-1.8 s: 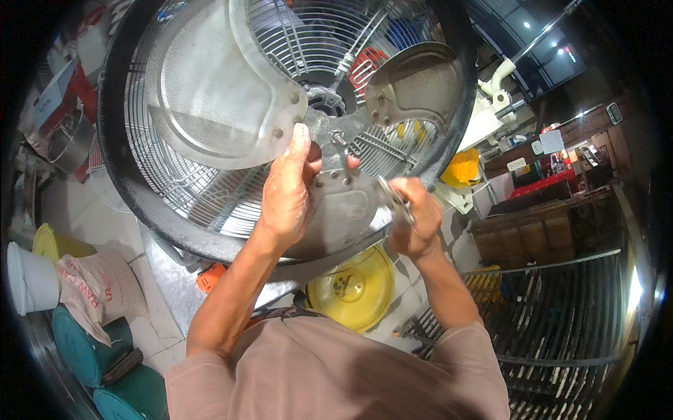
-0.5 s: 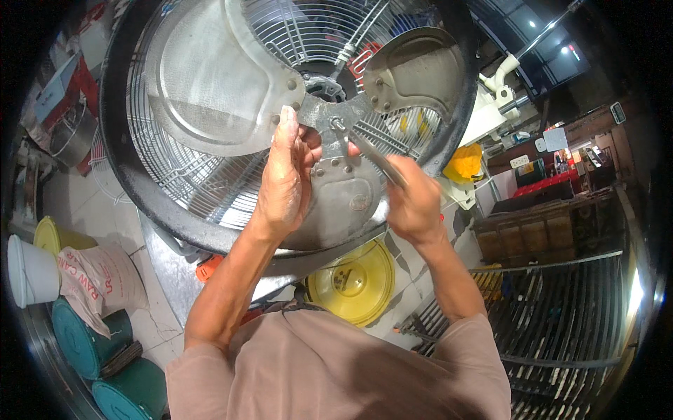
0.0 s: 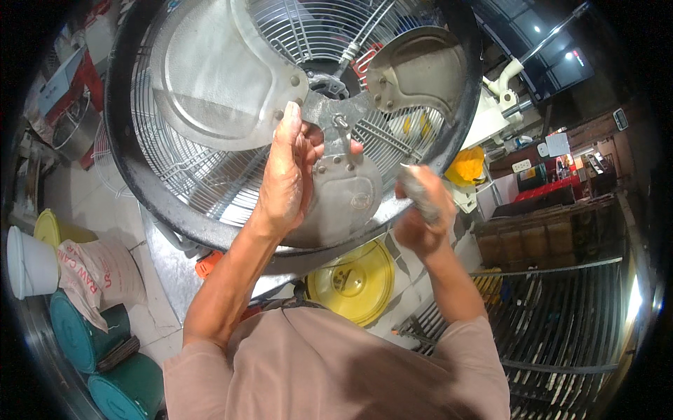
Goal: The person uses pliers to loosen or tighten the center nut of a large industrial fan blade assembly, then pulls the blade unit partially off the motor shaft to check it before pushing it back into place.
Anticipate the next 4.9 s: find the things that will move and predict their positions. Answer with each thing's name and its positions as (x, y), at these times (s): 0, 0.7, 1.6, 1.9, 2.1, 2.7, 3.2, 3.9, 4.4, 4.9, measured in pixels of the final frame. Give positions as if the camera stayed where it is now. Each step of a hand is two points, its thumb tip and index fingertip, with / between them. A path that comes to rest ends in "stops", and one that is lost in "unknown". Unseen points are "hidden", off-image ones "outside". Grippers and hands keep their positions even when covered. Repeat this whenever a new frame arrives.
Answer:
metal locking pliers: (420, 195) (393, 156) (397, 160) (425, 189) (399, 160) (410, 154) (450, 125) (425, 94) (438, 101) (434, 105)
three-blade metal fan propeller: (339, 120) (335, 117) (330, 115) (331, 117) (331, 115) (330, 115) (328, 117) (300, 115) (329, 114) (342, 125)
left hand: (288, 103)/(341, 115) (282, 100)/(335, 116) (282, 103)/(333, 109) (283, 104)/(336, 110) (282, 103)/(335, 109) (315, 129)/(333, 104) (314, 195)/(295, 134) (199, 287)/(165, 209) (206, 282)/(187, 209) (190, 280)/(206, 221)
right hand: (392, 179)/(395, 166) (394, 182)/(398, 162) (387, 180)/(397, 166) (396, 184)/(401, 169) (385, 181)/(393, 165) (401, 178)/(396, 173) (403, 146)/(401, 154) (382, 122)/(391, 119) (395, 127)/(407, 125) (395, 128)/(395, 125)

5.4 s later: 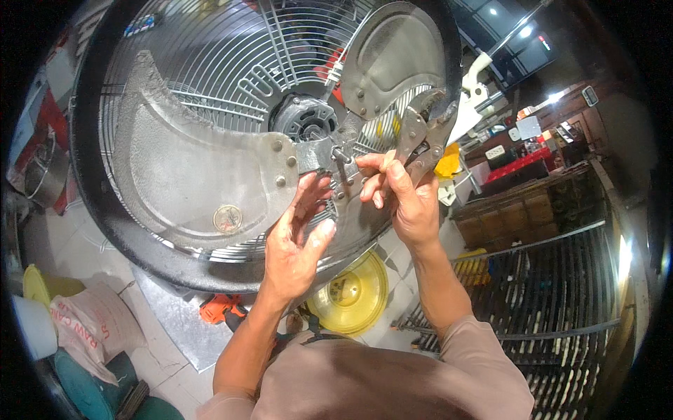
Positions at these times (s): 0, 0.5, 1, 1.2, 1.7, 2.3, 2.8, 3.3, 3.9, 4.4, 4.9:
metal locking pliers: (421, 145) (421, 155) (410, 177) (407, 174) (396, 193) (386, 181) (373, 182) (399, 197) (393, 135) (417, 62) (463, 31)
three-blade metal fan propeller: (338, 152) (330, 150) (329, 147) (331, 146) (326, 146) (329, 145) (334, 145) (331, 145) (331, 121) (351, 58) (341, 51)
black fan housing with wire grille: (300, 121) (300, 121) (300, 121) (300, 121) (300, 121) (300, 121) (300, 121) (300, 121) (293, 133) (318, 123) (300, 126)
left hand: (329, 227)/(309, 177) (343, 163)/(320, 131) (344, 153)/(325, 125) (332, 147)/(329, 123) (299, 131)/(328, 116) (293, 130)/(332, 114) (289, 131)/(339, 114) (283, 127)/(342, 112) (283, 99)/(344, 95) (285, 17)/(385, 31) (272, 18)/(358, 30)
right hand: (394, 163)/(374, 165) (404, 176)/(382, 171) (408, 200)/(390, 192) (411, 199)/(390, 194) (400, 218)/(393, 192) (388, 213)/(385, 190) (387, 210)/(382, 192) (396, 226)/(391, 203) (418, 161)/(400, 173) (450, 87)/(424, 93) (492, 77)/(467, 71)

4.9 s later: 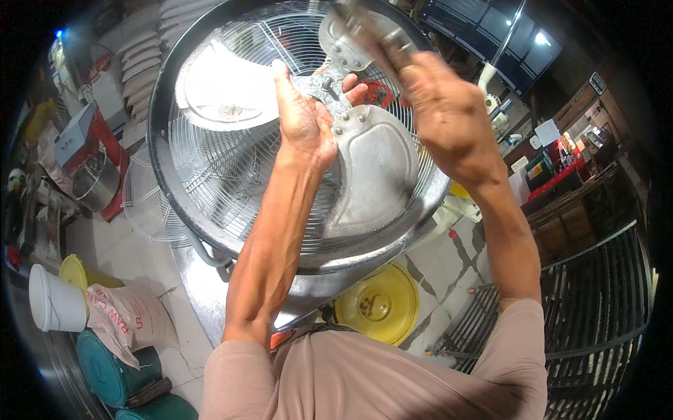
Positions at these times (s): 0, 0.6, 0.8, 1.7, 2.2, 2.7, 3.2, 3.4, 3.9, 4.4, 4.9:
metal locking pliers: (384, 50) (357, 86) (354, 82) (418, 49) (379, 74) (357, 94) (365, 96) (359, 71) (341, 129) (377, 70) (372, 97)
three-blade metal fan propeller: (327, 84) (324, 95) (326, 88) (315, 98) (325, 96) (323, 107) (316, 107) (307, 108) (320, 108) (317, 110) (326, 113)
left hand: (277, 68)/(339, 66) (263, 74)/(323, 67) (266, 81)/(327, 75) (268, 86)/(329, 77) (265, 84)/(328, 75) (266, 91)/(321, 82) (266, 96)/(318, 82) (263, 96)/(317, 84) (273, 101)/(326, 90) (267, 101)/(324, 89) (271, 94)/(324, 84)
right hand: (409, 75)/(401, 77) (377, 94)/(379, 100) (375, 94)/(380, 103) (386, 84)/(387, 95) (385, 92)/(391, 96) (374, 113)/(375, 107) (369, 122)/(369, 116) (370, 119)/(371, 110) (362, 135)/(369, 122) (360, 117)/(367, 114) (376, 116)/(378, 115)

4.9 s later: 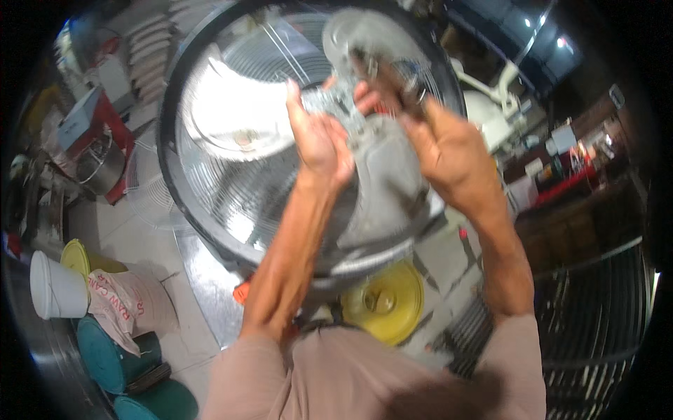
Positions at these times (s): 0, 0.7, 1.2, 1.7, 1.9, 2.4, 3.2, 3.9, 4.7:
metal locking pliers: (394, 86) (434, 164) (429, 177) (424, 44) (431, 52) (480, 146) (474, 187) (478, 158) (350, 236)
three-blade metal fan propeller: (340, 101) (340, 121) (338, 121) (336, 124) (337, 132) (333, 146) (328, 154) (329, 151) (328, 145)
black fan housing with wire grille: (312, 128) (317, 108) (319, 106) (322, 106) (323, 106) (328, 100) (316, 99) stops
left hand: (279, 78)/(338, 69) (317, 115)/(343, 97) (342, 127)/(336, 111) (353, 138)/(340, 111) (350, 146)/(339, 120) (330, 167)/(310, 142) (330, 177)/(317, 161) (334, 172)/(320, 149) (337, 160)/(314, 166)
right hand: (398, 107)/(399, 107) (427, 179)/(421, 199) (414, 188)/(410, 197) (410, 59)/(408, 52) (412, 60)/(403, 49) (488, 143)/(462, 140) (499, 190)/(464, 171) (488, 148)/(466, 141) (358, 247)/(363, 231)

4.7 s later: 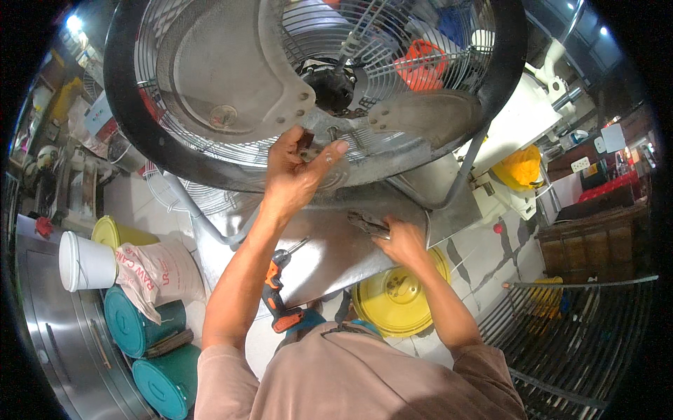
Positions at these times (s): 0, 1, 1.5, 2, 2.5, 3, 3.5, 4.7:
three-blade metal fan propeller: (332, 130) (328, 117) (339, 116) (351, 121) (353, 126) (353, 126) (356, 128) (367, 96)
black fan housing with wire grille: (326, 80) (326, 80) (326, 80) (326, 80) (326, 80) (326, 80) (326, 80) (314, 117)
left hand: (343, 148)/(317, 154) (326, 144)/(320, 132) (307, 144)/(306, 125) (316, 137)/(315, 117) (319, 139)/(316, 120) (317, 143)/(316, 117) (321, 204)/(314, 178) (173, 171)/(152, 149)
right hand: (378, 240)/(386, 222) (373, 239)/(382, 220) (363, 143)/(368, 117) (339, 142)/(360, 134) (334, 140)/(356, 137) (338, 147)/(357, 132) (337, 142)/(357, 145) (359, 111)/(381, 111)

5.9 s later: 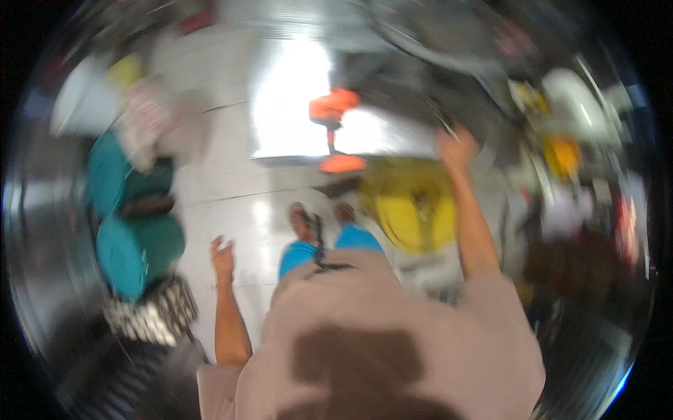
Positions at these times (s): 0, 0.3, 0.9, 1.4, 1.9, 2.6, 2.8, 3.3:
left hand: (236, 242)/(231, 238) (260, 274)/(251, 272) (287, 340)/(281, 341) (300, 378)/(301, 378) (258, 377)/(257, 377) (215, 305)/(214, 298) (238, 297)/(240, 290) (257, 284)/(255, 269)
right hand: (443, 138)/(452, 135) (462, 141)/(477, 132) (267, 267)/(260, 257) (249, 327)/(245, 318) (236, 331)/(236, 321) (302, 346)/(310, 343) (315, 382)/(314, 385) (327, 357)/(333, 354)

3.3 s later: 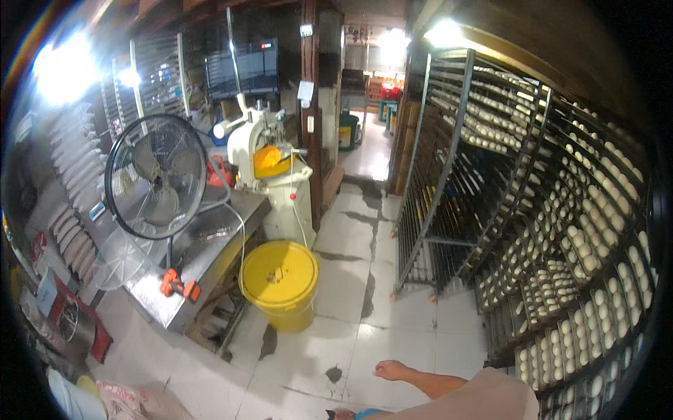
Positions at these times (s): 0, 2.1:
left hand: (279, 418)/(268, 415) (281, 341)/(276, 341)
right hand: (373, 374)/(377, 370) (400, 144)/(404, 139)

